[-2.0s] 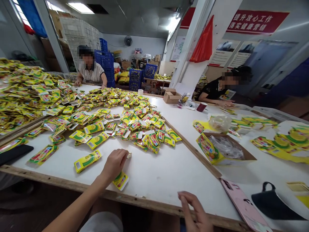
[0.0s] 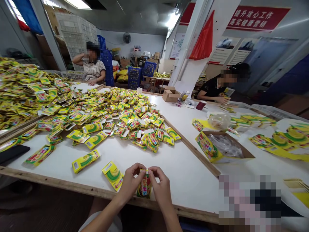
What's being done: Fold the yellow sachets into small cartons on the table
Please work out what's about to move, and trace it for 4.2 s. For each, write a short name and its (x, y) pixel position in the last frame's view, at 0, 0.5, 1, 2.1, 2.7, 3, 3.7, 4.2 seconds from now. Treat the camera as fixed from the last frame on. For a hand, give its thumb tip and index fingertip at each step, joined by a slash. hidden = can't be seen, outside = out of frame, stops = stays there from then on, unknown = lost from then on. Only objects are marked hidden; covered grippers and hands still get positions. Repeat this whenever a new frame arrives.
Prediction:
small yellow carton: (113, 175) (113, 175) (125, 170) (138, 181) (136, 180) (137, 180) hidden hidden
small yellow carton: hidden hidden hidden hidden (113, 152) (113, 152) (117, 153) (139, 181)
left hand: (146, 171)/(147, 171) (139, 179)/(144, 170) (127, 178)/(132, 168) (140, 174)/(141, 170) (140, 170)/(140, 171) (139, 174)/(142, 174) (118, 159)/(121, 150) (137, 173)/(138, 167)
right hand: (149, 170)/(148, 172) (157, 179)/(154, 179) (178, 201)/(177, 198) (146, 174)/(144, 172) (145, 170)/(143, 172) (144, 174)/(142, 175) (174, 199)/(174, 202) (147, 176)/(147, 172)

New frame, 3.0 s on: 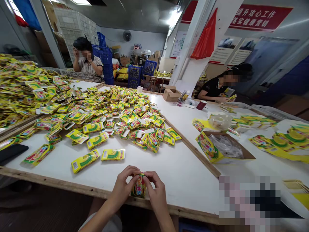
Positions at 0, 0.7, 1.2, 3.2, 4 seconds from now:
small yellow carton: (113, 155) (117, 154) (140, 183) hidden hidden
small yellow carton: (85, 160) (85, 160) (85, 160) (111, 166) (138, 185)
left hand: (139, 175)/(142, 175) (118, 159)/(121, 150) (137, 173)/(138, 167) (115, 161)/(114, 160) (138, 174)/(139, 169)
right hand: (144, 175)/(142, 175) (174, 200)/(174, 203) (147, 176)/(148, 172) (162, 195)/(160, 194) (144, 174)/(142, 173)

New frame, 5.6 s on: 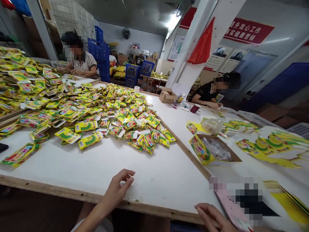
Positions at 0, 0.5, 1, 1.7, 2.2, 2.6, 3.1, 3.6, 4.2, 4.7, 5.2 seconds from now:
small yellow carton: (90, 140) (90, 140) (96, 151) (115, 175) (133, 192) (141, 181) (138, 189) (135, 188) (134, 188) (152, 196) hidden
small yellow carton: (86, 126) (89, 125) (102, 136) (124, 163) (123, 161) (123, 161) (123, 161) (123, 161) (123, 161) (123, 161) (133, 172)
small yellow carton: (68, 135) (68, 135) (71, 139) (66, 150) stops
left hand: (133, 177)/(136, 175) (93, 125)/(88, 119) (109, 138)/(107, 131) (118, 170)/(122, 156) (131, 175)/(133, 171) (136, 171)/(133, 165) (140, 179)/(141, 175) (136, 177)/(138, 173) (136, 175)/(137, 173) (134, 175)/(136, 168) (134, 165)/(136, 160)

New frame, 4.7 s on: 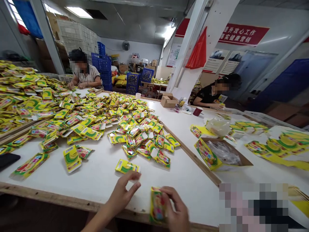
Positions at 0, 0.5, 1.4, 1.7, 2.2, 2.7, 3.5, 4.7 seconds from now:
small yellow carton: (127, 168) (137, 180) (137, 197) (137, 195) (138, 195) hidden hidden hidden
small yellow carton: (163, 159) (163, 159) (163, 159) (163, 159) (163, 159) (163, 159) (142, 186) (141, 195)
left hand: (139, 183)/(140, 175) (138, 173)/(140, 167) (138, 184)/(140, 182) (139, 180)/(140, 181) (138, 183)/(141, 185) (137, 182)/(139, 181) (138, 183)/(133, 173) (140, 183)/(143, 178)

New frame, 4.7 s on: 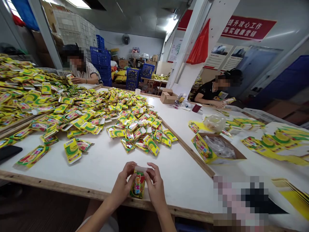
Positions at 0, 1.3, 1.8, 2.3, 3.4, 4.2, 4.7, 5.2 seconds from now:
small yellow carton: (72, 151) (72, 151) (72, 151) (90, 159) (152, 181) (154, 187) (151, 186) (151, 185)
small yellow carton: (84, 145) (84, 145) (84, 145) (101, 150) (128, 168) stops
small yellow carton: (92, 128) (92, 128) (92, 128) (108, 141) (133, 157) stops
left hand: (137, 173)/(140, 168) (140, 180)/(143, 178) (89, 133)/(84, 128) (102, 140)/(102, 135) (150, 182)/(152, 176) (153, 179)/(152, 172) (149, 175)/(150, 175) (150, 172)/(149, 173)
right hand: (145, 172)/(143, 167) (145, 181)/(143, 177) unknown

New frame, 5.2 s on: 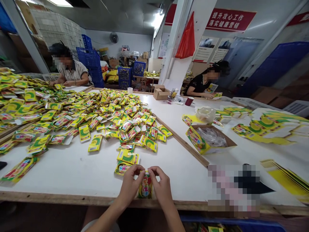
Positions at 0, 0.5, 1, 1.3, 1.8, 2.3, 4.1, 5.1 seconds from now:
small yellow carton: (124, 169) (124, 169) (132, 181) (135, 189) (143, 182) (141, 184) hidden hidden
small yellow carton: (128, 157) (128, 157) (128, 157) (128, 157) (128, 157) (128, 157) (130, 159) (141, 184)
left hand: (145, 171)/(145, 172) (142, 177)/(145, 174) (132, 185)/(133, 177) (132, 186)/(134, 176) (141, 177)/(141, 169) (139, 174)/(141, 172) (133, 162)/(136, 156) (142, 174)/(143, 169)
right hand: (149, 169)/(147, 172) (154, 176)/(151, 177) unknown

